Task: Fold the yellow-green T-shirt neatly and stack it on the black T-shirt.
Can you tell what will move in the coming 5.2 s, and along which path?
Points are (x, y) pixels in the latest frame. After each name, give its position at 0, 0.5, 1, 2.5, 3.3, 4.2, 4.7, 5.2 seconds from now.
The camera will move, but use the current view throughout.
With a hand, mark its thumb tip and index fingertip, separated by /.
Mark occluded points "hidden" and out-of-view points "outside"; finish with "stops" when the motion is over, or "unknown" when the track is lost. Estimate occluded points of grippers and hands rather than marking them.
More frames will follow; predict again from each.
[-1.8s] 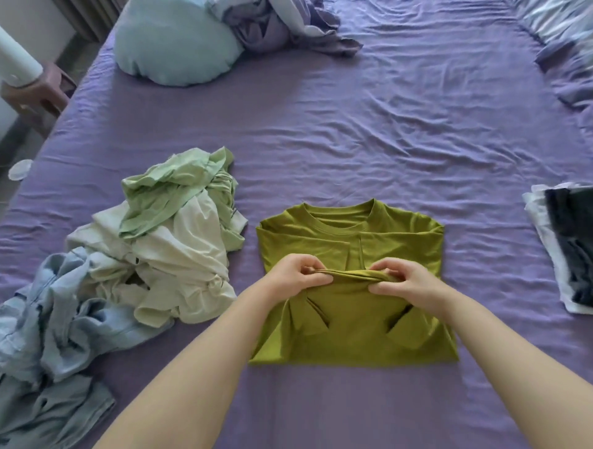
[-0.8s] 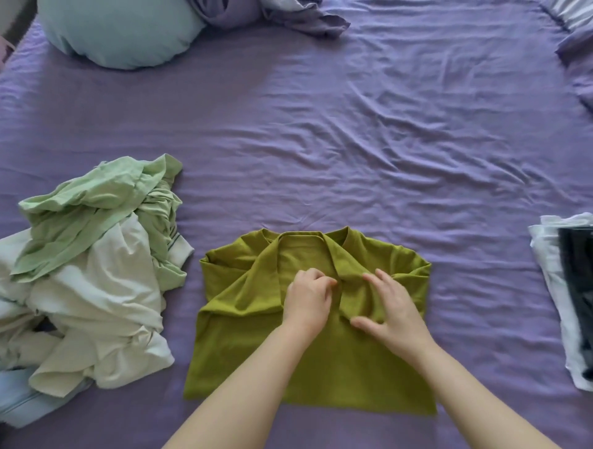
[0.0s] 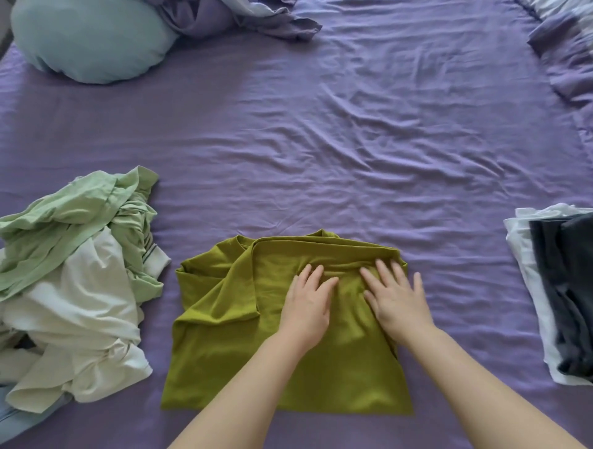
yellow-green T-shirt: (289, 324) (290, 325) (281, 322) (289, 323) (259, 327) (219, 327) (226, 326) (332, 324)
left hand: (325, 293)/(334, 269) (267, 334)/(268, 293) (171, 257)/(174, 242) (376, 374)/(385, 338) (313, 295)/(324, 282) (197, 303)/(184, 296) (197, 292)/(202, 293) (284, 274)/(293, 277)
right hand: (362, 287)/(359, 262) (292, 316)/(290, 283) (228, 300)/(222, 269) (412, 277)/(410, 264) (311, 319)/(331, 266) (236, 311)/(235, 281) (253, 305)/(259, 307) (381, 284)/(376, 283)

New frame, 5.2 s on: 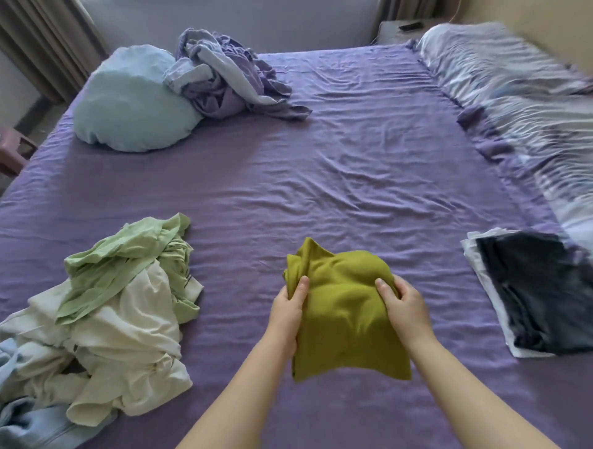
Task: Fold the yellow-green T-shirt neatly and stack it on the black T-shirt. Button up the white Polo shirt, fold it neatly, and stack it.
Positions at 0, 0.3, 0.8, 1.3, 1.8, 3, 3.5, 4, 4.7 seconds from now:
yellow-green T-shirt: (346, 310) (469, 301) (569, 280) (558, 288) (526, 277) stops
left hand: (309, 278)/(314, 281) (422, 261)/(424, 260) (530, 244)/(509, 245) (534, 293)/(500, 277) (513, 330)/(481, 300) outside outside (4, 417)/(27, 407) (79, 328)/(88, 313)
right hand: (376, 279)/(372, 279) (506, 265)/(497, 256) outside outside (578, 350)/(569, 324) outside outside (69, 378)/(104, 356) (107, 322)/(110, 324)

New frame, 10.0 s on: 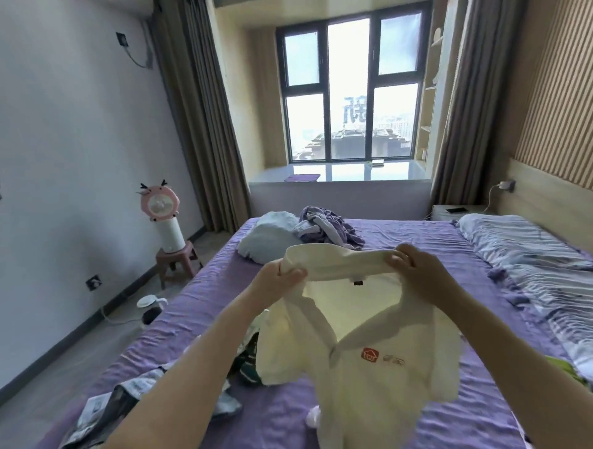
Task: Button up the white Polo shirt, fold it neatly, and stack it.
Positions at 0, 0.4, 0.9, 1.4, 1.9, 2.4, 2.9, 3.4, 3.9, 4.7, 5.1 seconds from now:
white polo shirt: (361, 356) (370, 362) (374, 357) (345, 360) (328, 400) outside outside (373, 446) (379, 418) (368, 398) (375, 399)
left hand: (302, 271)/(301, 275) (321, 246)/(316, 258) (312, 255)/(304, 252) (288, 250)/(285, 253) (270, 288)/(278, 282) (268, 359)/(274, 334) (286, 314)/(280, 329) (336, 354)/(332, 366) (339, 360)/(328, 365) (336, 354)/(331, 355) (340, 353)/(334, 346)
right hand: (386, 256)/(393, 264) (419, 295)/(417, 292) (414, 273)/(430, 271) (424, 265)/(422, 264) (432, 264)/(423, 270) (450, 313)/(443, 315) (442, 326)/(440, 330) (429, 378)/(432, 381) (419, 375)/(428, 382) (406, 372)/(415, 362) (427, 370)/(428, 365)

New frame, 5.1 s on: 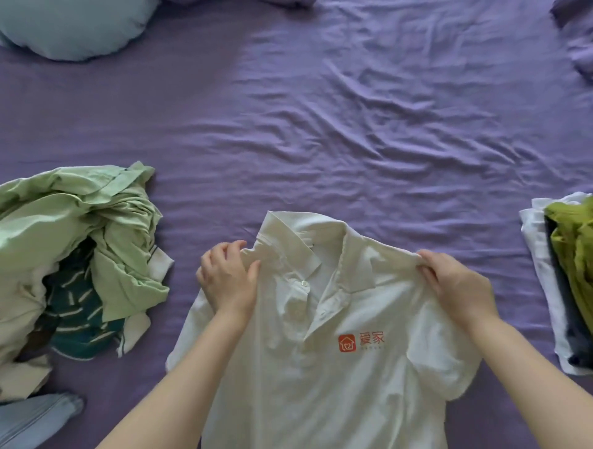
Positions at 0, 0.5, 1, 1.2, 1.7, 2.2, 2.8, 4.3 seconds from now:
white polo shirt: (324, 347) (327, 360) stops
left hand: (256, 262)/(243, 248) (294, 327)/(295, 315) (298, 299)/(291, 299) (295, 302)/(297, 301) (298, 320)/(298, 315) (305, 310)/(303, 308) (309, 311)/(309, 309) (307, 308)/(310, 304)
right hand: (422, 267)/(422, 253) (316, 321)/(322, 325) (312, 309)/(340, 296) (312, 315)/(337, 296) (316, 318)/(333, 297) (312, 315)/(328, 293) (319, 315)/(329, 296) (315, 306)/(313, 300)

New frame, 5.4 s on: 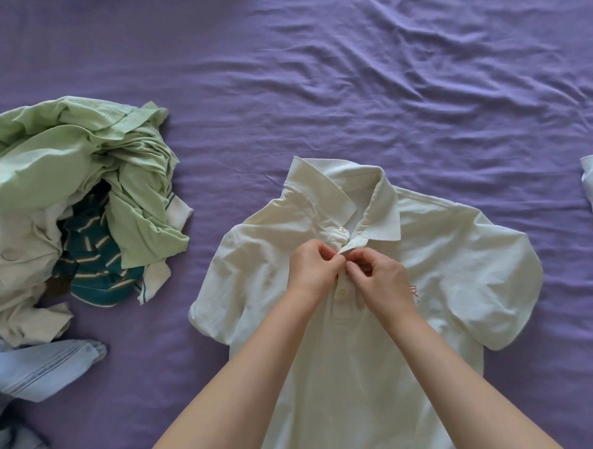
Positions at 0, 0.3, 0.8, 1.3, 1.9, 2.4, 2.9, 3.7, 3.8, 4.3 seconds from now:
white polo shirt: (357, 310) (357, 314) (363, 295) (374, 272) (359, 274) (364, 282) (353, 291) (307, 311) (302, 313) (313, 312)
left hand: (340, 258)/(337, 258) (336, 260)/(335, 261) (306, 201)/(296, 186) (301, 184)/(289, 187) (279, 178)/(288, 186) (284, 225)/(272, 181) (238, 266)/(225, 244) (163, 296)/(154, 282) (159, 295)/(152, 277) (165, 281)/(125, 244)
right hand: (348, 262)/(342, 260) (352, 262)/(350, 267) (346, 209)/(346, 186) (302, 219)/(301, 211) (362, 173)/(361, 172) (351, 175)/(354, 161) (314, 230)/(298, 203) (232, 240)/(230, 217) (209, 233)/(205, 210) (247, 249)/(235, 223)

